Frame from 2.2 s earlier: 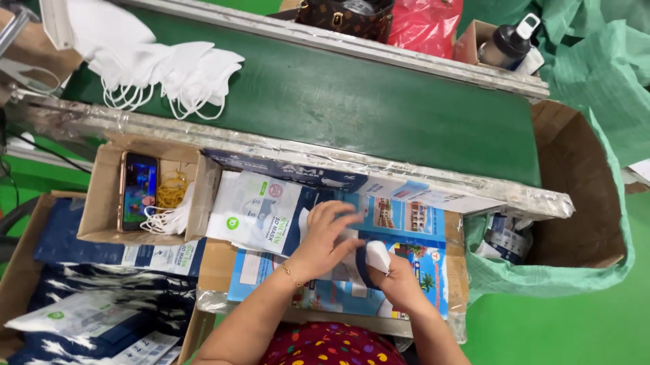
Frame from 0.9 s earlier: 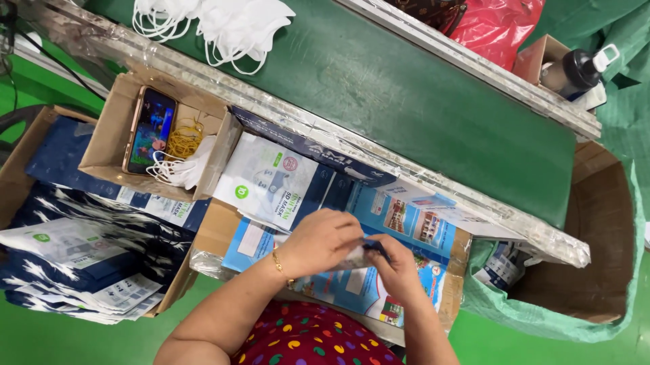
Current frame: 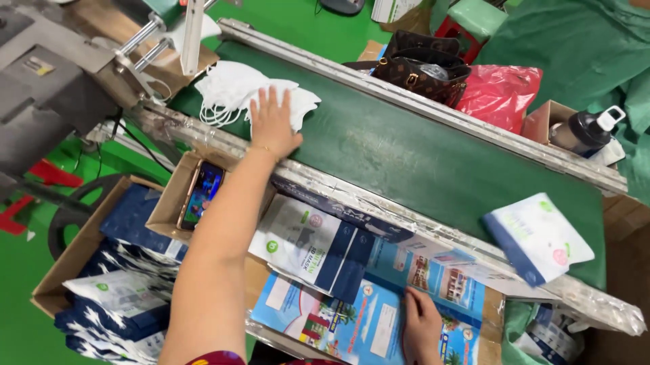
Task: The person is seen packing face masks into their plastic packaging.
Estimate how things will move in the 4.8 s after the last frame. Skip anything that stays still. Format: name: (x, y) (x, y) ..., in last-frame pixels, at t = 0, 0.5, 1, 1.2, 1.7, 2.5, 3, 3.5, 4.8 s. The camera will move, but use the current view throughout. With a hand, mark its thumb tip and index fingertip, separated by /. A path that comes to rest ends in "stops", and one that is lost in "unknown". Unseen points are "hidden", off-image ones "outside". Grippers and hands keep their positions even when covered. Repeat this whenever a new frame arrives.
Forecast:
white and navy mask pouch: (313, 246) (313, 246) (313, 246) (313, 246) (313, 246) (302, 256) (343, 265) (351, 282) (366, 331)
stack of white face masks: (284, 104) (384, 261) (397, 308) (393, 314) (391, 319) (418, 337) (356, 316) (386, 305) hidden
left hand: (300, 135)/(288, 87) (360, 269)/(373, 257) (372, 328)/(394, 281) (373, 325)/(398, 284) (375, 329)/(392, 295) (328, 258)/(320, 257) (357, 294)/(351, 288) (371, 313)/(368, 302) (364, 314)/(359, 308)
right hand: (402, 299)/(401, 296) (422, 296)/(411, 274) (380, 326)/(411, 295) (371, 332)/(398, 291) (369, 331)/(386, 304) (419, 319)/(422, 306) (361, 319)/(369, 303) (370, 330)/(368, 315) (370, 331)/(373, 333)

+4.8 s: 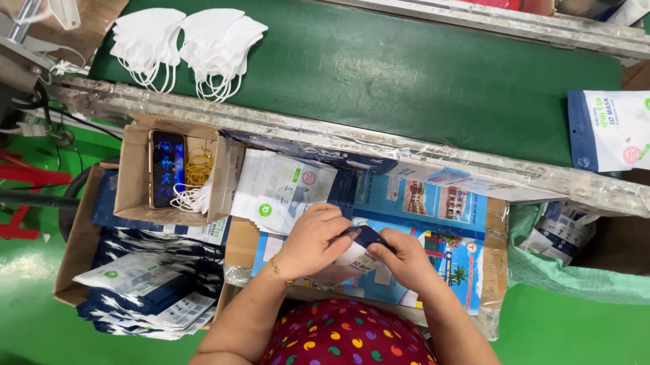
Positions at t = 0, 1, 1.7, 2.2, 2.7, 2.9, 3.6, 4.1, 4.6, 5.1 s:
white and navy mask pouch: (350, 255) (613, 78) (613, 78) hidden hidden hidden hidden hidden hidden hidden
white and navy mask pouch: (297, 191) (297, 191) (297, 191) (297, 191) (291, 192) (290, 197) (326, 207) (338, 233) (347, 258) (341, 250)
stack of white face masks: (220, 45) (250, 11) (384, 226) (391, 236) (439, 293) (415, 229) (389, 232) (380, 230) hidden hidden
left hand: (354, 237)/(349, 232) (253, 49)/(247, 14) (371, 253)/(384, 198) (367, 246)/(387, 218) (330, 199)/(328, 191) (331, 198)/(322, 199) (362, 233)/(357, 230) (360, 228)/(353, 204) (361, 235)/(358, 232) (352, 233)/(352, 224)
right hand: (370, 249)/(375, 250) (406, 210)/(408, 206) (382, 245)/(404, 205) (384, 250)/(385, 237) (463, 271)/(445, 260) (425, 230)/(423, 225) (385, 222)/(392, 212) (374, 247)/(372, 235) (374, 269)/(372, 265) (376, 253)/(373, 243)

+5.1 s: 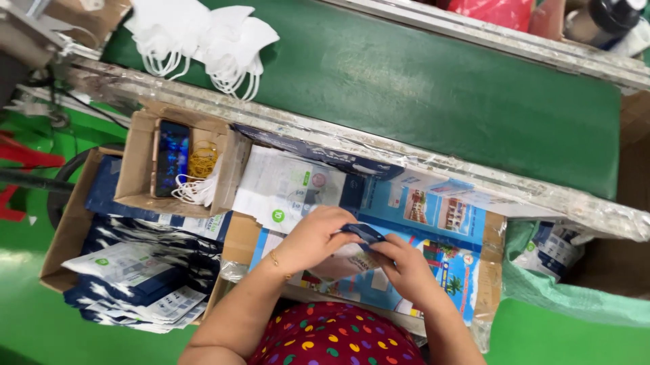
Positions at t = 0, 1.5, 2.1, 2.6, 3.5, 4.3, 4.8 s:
white and navy mask pouch: (350, 253) (641, 110) (641, 110) (641, 110) hidden hidden hidden
white and navy mask pouch: (305, 193) (305, 193) (305, 193) (321, 196) (337, 201) (377, 260) (369, 271)
stack of white face masks: (236, 44) (370, 146) (416, 229) (505, 287) (367, 243) hidden hidden
left hand: (355, 238)/(355, 229) (330, 161)/(341, 145) (372, 234)/(389, 194) (346, 217)/(343, 194) (349, 237)/(349, 228) (358, 244)/(355, 240) (353, 254)/(348, 246)
right hand: (375, 260)/(372, 249) (418, 218)/(411, 191) (375, 246)/(393, 212) (421, 246)/(420, 235) (360, 241)/(364, 227) (371, 268)/(360, 257) (366, 275)/(362, 257)

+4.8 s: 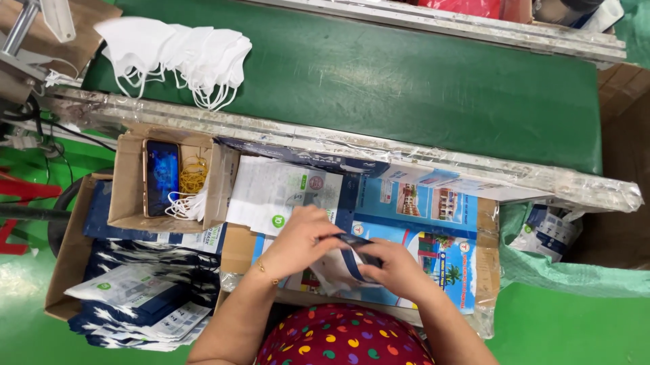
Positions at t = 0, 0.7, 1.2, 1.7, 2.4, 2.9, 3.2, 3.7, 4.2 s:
white and navy mask pouch: (343, 264) (354, 265) (350, 239) (618, 53) stops
stack of white face masks: (210, 61) (210, 61) (210, 61) (210, 41) (384, 204) (386, 218) (384, 225) (426, 262) (417, 235)
left hand: (344, 251)/(339, 244) (352, 252)/(356, 243) (330, 223)/(334, 220) (244, 73)/(198, 21) (364, 226)/(369, 188) (375, 227)/(385, 187) (370, 235)/(384, 188) (339, 210)/(342, 188) (335, 209)/(331, 194)
right hand: (361, 271)/(356, 253) (362, 248)/(359, 241) (393, 236)/(393, 234) (388, 216)/(391, 212) (393, 220)/(397, 193) (383, 236)/(391, 211) (371, 244)/(392, 204) (443, 262)/(430, 247) (430, 230)/(428, 225)

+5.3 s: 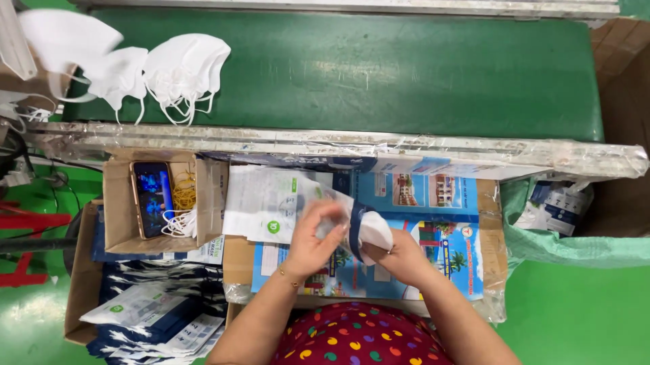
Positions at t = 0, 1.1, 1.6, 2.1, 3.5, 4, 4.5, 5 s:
white and navy mask pouch: (335, 215) (351, 259) (348, 258) (549, 72) hidden hidden hidden hidden
white and navy mask pouch: (279, 206) (279, 206) (279, 206) (279, 206) (279, 206) (279, 206) (291, 207) (292, 215)
stack of white face masks: (186, 68) (186, 68) (186, 68) (187, 68) (379, 227) (382, 238) (428, 242) (400, 234)
left hand: (345, 229)/(346, 222) (351, 250)/(354, 242) (345, 243)/(340, 239) (238, 98)/(186, 47) (363, 238)/(376, 202) (366, 236)/(377, 207) (334, 223)/(328, 199) (331, 211)/(322, 215)
right hand: (366, 248)/(361, 241) (368, 255)/(367, 244) (368, 255)/(372, 249) (400, 214)/(405, 206) (385, 240)/(389, 218) (373, 251)/(372, 225) (432, 224)/(432, 217) (402, 243)/(401, 233)

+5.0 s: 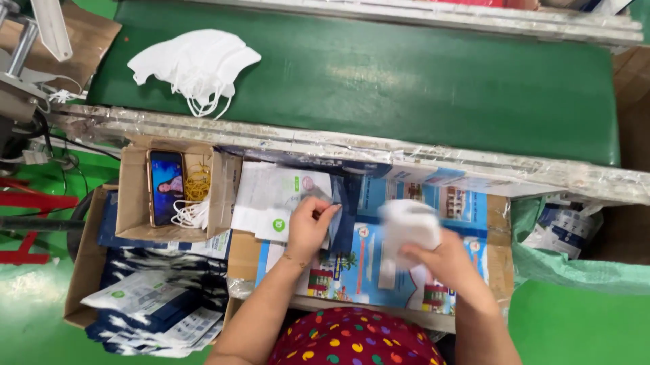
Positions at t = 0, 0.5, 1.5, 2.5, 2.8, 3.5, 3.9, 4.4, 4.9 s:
white and navy mask pouch: (303, 207) (335, 196) (346, 257) (441, 154) (596, 63) stops
stack of white face masks: (408, 233) (389, 220) hidden hidden hidden hidden hidden hidden hidden
stack of white face masks: (201, 64) (201, 64) (201, 64) (201, 64) (202, 46) (373, 204) (377, 218) (386, 234) (424, 222)
left hand: (338, 206)/(329, 209) (354, 233)/(348, 227) (352, 239)/(346, 230) (286, 139)/(273, 118) (227, 81)/(188, 36) (357, 222)/(336, 161) (362, 232)/(376, 203) (368, 240)/(386, 210) (339, 214)/(334, 204)
right hand: (409, 242)/(408, 232) (384, 223)/(385, 213) (371, 257)/(367, 247) (457, 189)/(438, 196) (416, 204)/(413, 198) (397, 217)/(402, 201) (368, 245)/(383, 200) (380, 237)/(376, 221) (426, 240)/(424, 229)

